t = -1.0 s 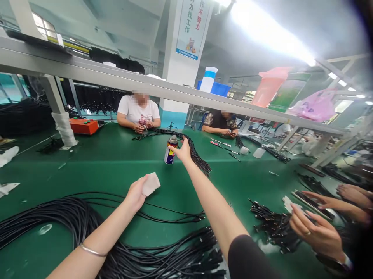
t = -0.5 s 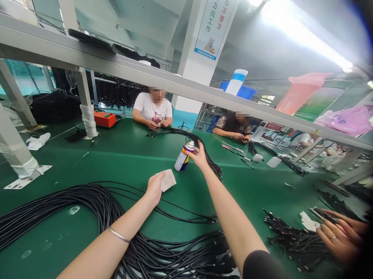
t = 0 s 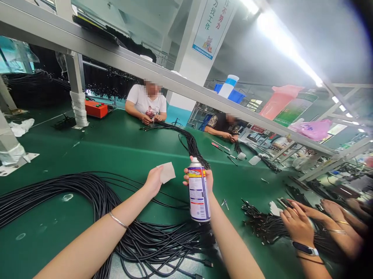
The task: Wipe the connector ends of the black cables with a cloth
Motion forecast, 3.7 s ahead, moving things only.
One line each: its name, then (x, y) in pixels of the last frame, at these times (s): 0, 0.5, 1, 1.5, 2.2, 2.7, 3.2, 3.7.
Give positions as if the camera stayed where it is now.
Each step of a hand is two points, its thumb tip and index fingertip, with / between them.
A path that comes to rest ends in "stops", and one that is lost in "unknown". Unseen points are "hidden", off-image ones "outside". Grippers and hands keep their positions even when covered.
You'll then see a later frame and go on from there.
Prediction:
white and purple spray can: (198, 191) (195, 195) (191, 195) (185, 182) (188, 188) (191, 189) (192, 191) (194, 191)
small white cloth: (167, 172) (167, 176) (168, 178) (168, 164) (192, 171) stops
left hand: (165, 166)/(167, 165) (167, 169)/(170, 169) (172, 171)/(175, 170) (178, 164)/(178, 159) (203, 174)/(198, 164) (201, 174)/(196, 165) stops
right hand: (204, 167)/(188, 160) (195, 175)/(185, 161) (178, 186)/(174, 172) (175, 178)/(180, 158) (192, 180)/(202, 162) (197, 169)/(195, 161) (197, 168)/(195, 161) (198, 168)/(194, 164)

